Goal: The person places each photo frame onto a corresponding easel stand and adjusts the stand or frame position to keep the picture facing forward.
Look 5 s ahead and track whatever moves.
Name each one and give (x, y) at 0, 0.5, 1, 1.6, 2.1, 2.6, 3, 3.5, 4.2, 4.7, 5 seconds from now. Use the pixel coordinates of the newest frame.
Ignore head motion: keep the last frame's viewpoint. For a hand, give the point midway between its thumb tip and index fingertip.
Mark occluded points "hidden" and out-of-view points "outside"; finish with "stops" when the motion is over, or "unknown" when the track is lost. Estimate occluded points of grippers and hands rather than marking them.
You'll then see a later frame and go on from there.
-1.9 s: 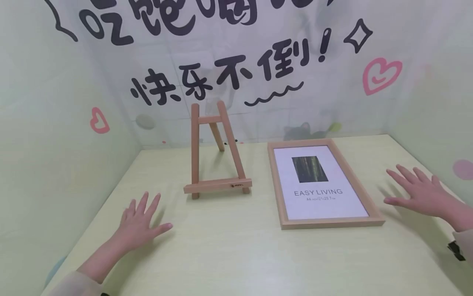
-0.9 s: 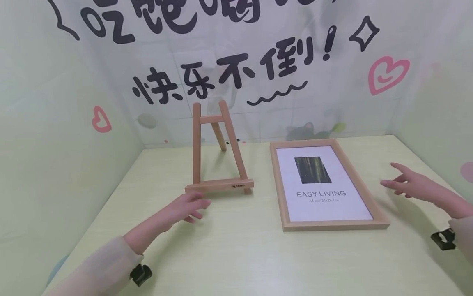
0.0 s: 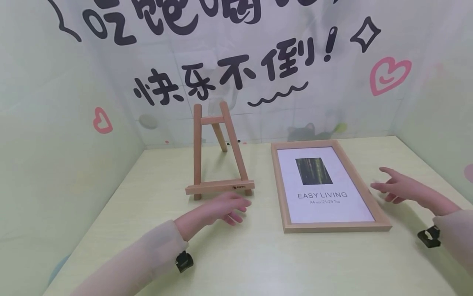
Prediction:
left hand: (242, 203) (262, 206) (274, 208) (275, 208) (279, 209) (278, 211) (279, 214) stops
right hand: (370, 176) (361, 181) (358, 186) (356, 189) (356, 191) (354, 195) (355, 195) (356, 198) (356, 201) (357, 198) (360, 203)

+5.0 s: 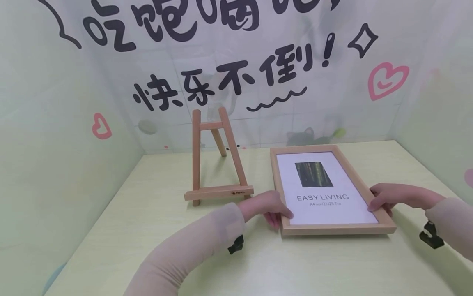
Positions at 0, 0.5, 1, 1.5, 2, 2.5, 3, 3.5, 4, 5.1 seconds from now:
wooden photo frame with EASY LIVING print: (322, 186) (322, 186) (320, 186) (320, 186) (321, 178) (321, 171) (321, 163) (321, 158) (321, 153) (320, 145)
left hand: (281, 218) (279, 221) (273, 215) (271, 214) (272, 211) (271, 209) (269, 205) (269, 202) (268, 198) (266, 194)
right hand: (359, 208) (361, 204) (365, 203) (366, 203) (367, 197) (368, 193) (366, 192) (365, 190) (365, 186) (359, 180)

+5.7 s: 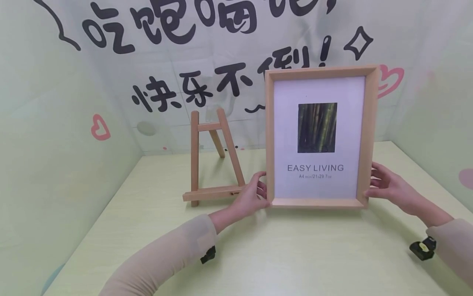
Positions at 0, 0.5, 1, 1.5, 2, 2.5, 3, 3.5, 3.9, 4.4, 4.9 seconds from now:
wooden photo frame with EASY LIVING print: (317, 141) (319, 135) (316, 130) (308, 125) (298, 120) (288, 119) (277, 119) (268, 122) (259, 123) (251, 125) (244, 125)
left hand: (262, 188) (262, 181) (258, 178) (251, 174) (243, 170) (235, 168) (226, 167) (218, 169) (211, 170) (204, 172) (198, 173)
right hand: (355, 176) (358, 171) (356, 168) (349, 164) (338, 158) (327, 156) (315, 155) (305, 156) (296, 156) (289, 157) (284, 158)

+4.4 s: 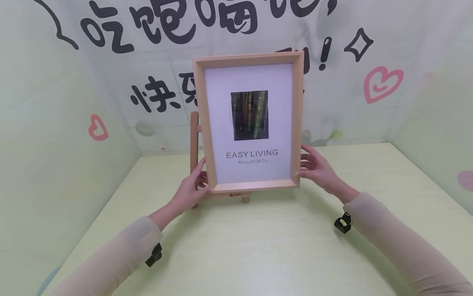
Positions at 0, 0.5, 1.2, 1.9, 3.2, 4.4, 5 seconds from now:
wooden photo frame with EASY LIVING print: (251, 126) (244, 126) (234, 127) (227, 128) (215, 130) (212, 131) (212, 131)
left hand: (203, 173) (198, 174) (189, 174) (182, 175) (173, 176) stops
right hand: (289, 159) (284, 160) (274, 159) (266, 159) (256, 159) stops

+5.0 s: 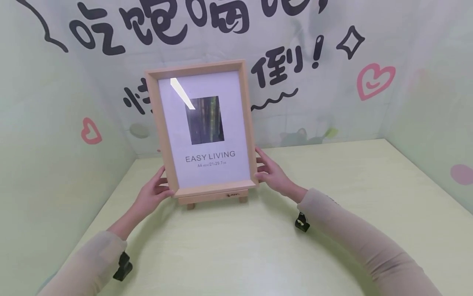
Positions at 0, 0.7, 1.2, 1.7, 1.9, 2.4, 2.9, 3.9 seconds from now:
left hand: (164, 177) (163, 177) (162, 177) (162, 178) (161, 178) (167, 183) (171, 187) (166, 186)
right hand: (247, 160) (247, 160) (245, 160) (245, 161) (246, 161) (244, 171) stops

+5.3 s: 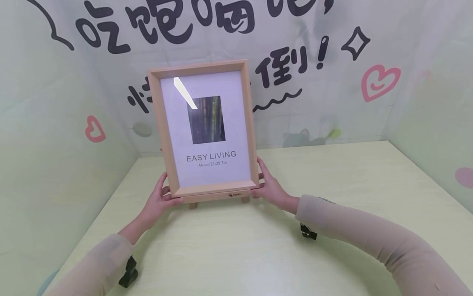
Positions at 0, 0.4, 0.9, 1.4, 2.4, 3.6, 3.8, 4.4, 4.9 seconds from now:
wooden photo frame with EASY LIVING print: (208, 132) (207, 132) (210, 131) (214, 130) (225, 128) (240, 125) (242, 125) (248, 123) (252, 123)
small wooden easel stand: (216, 197) (216, 197) (219, 196) (222, 195) (232, 192) (246, 189) (248, 188) (254, 186) (258, 185)
left hand: (169, 184) (169, 184) (172, 184) (176, 183) (187, 180) (201, 177) (203, 176) (209, 174) (213, 173)
right hand: (246, 174) (246, 174) (248, 173) (252, 172) (262, 170) (276, 168) (278, 167) (284, 165) (287, 164)

